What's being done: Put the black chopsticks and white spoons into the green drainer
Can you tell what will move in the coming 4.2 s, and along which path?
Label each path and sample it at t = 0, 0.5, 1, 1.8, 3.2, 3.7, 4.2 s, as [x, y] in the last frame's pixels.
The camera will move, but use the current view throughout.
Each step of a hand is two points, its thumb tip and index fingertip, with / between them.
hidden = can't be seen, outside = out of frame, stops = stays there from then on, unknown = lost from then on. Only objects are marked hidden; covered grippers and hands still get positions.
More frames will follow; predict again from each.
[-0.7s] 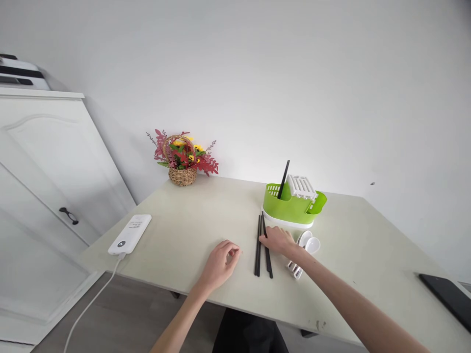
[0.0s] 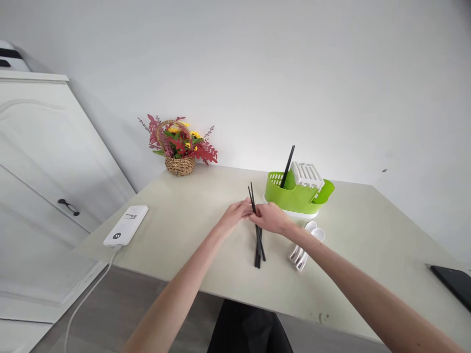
pair of black chopsticks: [257, 222] [238, 203] [233, 206] [237, 210] [285, 163] stops
pair of black chopsticks: [258, 245] [258, 245] [258, 245] [258, 245] [258, 245] [258, 245] [234, 211]
left hand: [252, 199]/[258, 205] [239, 189]/[240, 188] [236, 195]/[237, 193] [243, 204]/[243, 202] [292, 158]/[287, 159] [260, 201]/[253, 204] [229, 214]/[232, 218]
right hand: [254, 215]/[258, 221] [240, 207]/[241, 209] [235, 213]/[236, 214] [234, 219]/[243, 228] unknown

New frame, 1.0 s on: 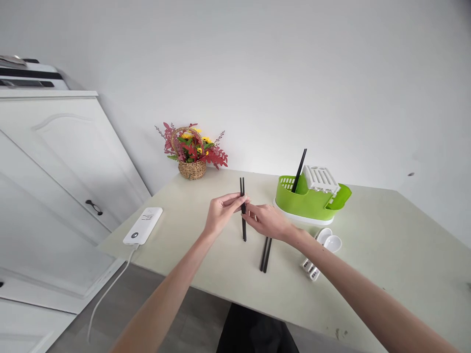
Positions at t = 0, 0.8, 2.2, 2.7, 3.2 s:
pair of black chopsticks: [244, 209] [248, 213] [297, 166] stops
pair of black chopsticks: [266, 248] [266, 248] [266, 248] [266, 248] [244, 214]
left hand: [246, 197]/[247, 195] [254, 206]/[254, 205] [305, 160]/[299, 161] [270, 204]/[263, 207] [240, 216]/[242, 221]
right hand: [246, 215]/[246, 217] [244, 222]/[253, 231] unknown

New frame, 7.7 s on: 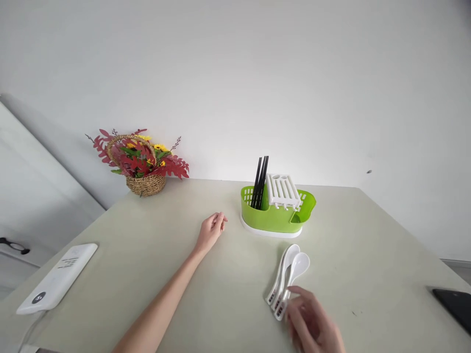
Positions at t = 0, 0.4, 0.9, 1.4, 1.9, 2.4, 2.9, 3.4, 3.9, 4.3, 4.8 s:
white spoon: [293, 278] [293, 278] [303, 287] [278, 185] [256, 197] [259, 210] stops
white spoon: [284, 273] [284, 273] [284, 273] [284, 273] [284, 273] [284, 273] [284, 273] [284, 273] [284, 273] [291, 289] [272, 166]
left hand: [224, 212]/[226, 223] [227, 217]/[229, 227] [226, 221]/[229, 233] [226, 222]/[229, 234] [226, 222]/[228, 235] [226, 222]/[229, 235] [227, 222]/[230, 234] [228, 223]/[230, 235] [230, 224]/[231, 236] stops
right hand: [298, 299]/[294, 288] [308, 264]/[311, 264] [308, 263]/[313, 268] [303, 175]/[308, 172] [265, 195]/[261, 192] [267, 212]/[263, 210] [269, 217]/[263, 213] [285, 231]/[286, 218] [305, 261]/[307, 260] [301, 260]/[300, 262] [294, 161]/[294, 158]

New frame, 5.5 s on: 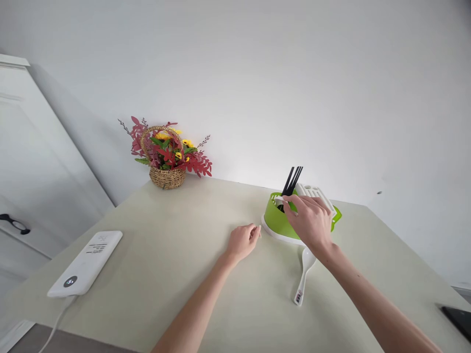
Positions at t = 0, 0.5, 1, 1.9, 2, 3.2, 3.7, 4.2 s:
white spoon: [304, 273] [304, 273] [304, 273] [297, 276] [295, 265] [273, 194] [275, 201] [319, 192]
right hand: [288, 200]/[285, 201] [287, 208]/[283, 208] [334, 234]/[336, 229] [306, 249]/[305, 255] [308, 241]/[306, 245] [277, 192]/[275, 193] [274, 200]/[273, 197] [285, 215]/[283, 204]

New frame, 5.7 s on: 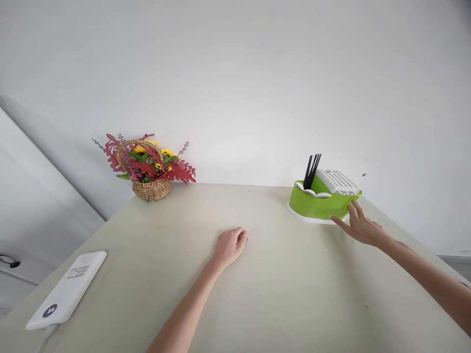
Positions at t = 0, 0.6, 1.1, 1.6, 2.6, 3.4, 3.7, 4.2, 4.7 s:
left hand: [247, 231]/[247, 243] [250, 233]/[248, 242] [255, 239]/[252, 222] [255, 239]/[252, 222] [252, 245]/[251, 228] [251, 305]/[249, 270] [251, 305]/[249, 270] [251, 307]/[249, 271] [250, 303]/[249, 268]
right hand: [334, 214]/[348, 200] [277, 240]/[282, 226] [267, 236]/[271, 221] [267, 236]/[270, 221] [269, 237]/[271, 223] [343, 257]/[344, 235] [364, 233]/[376, 213] [353, 229]/[360, 209] unknown

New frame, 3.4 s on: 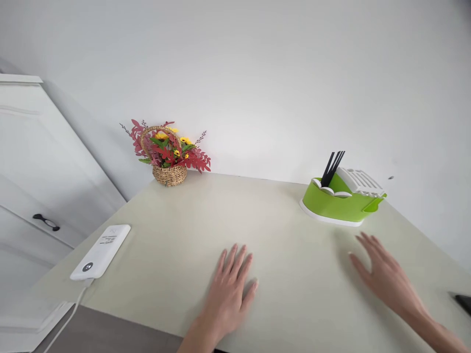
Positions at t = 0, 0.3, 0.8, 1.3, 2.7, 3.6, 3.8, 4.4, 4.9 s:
right hand: [353, 255]/[356, 234] [380, 235]/[396, 215] [367, 230]/[378, 210] unknown

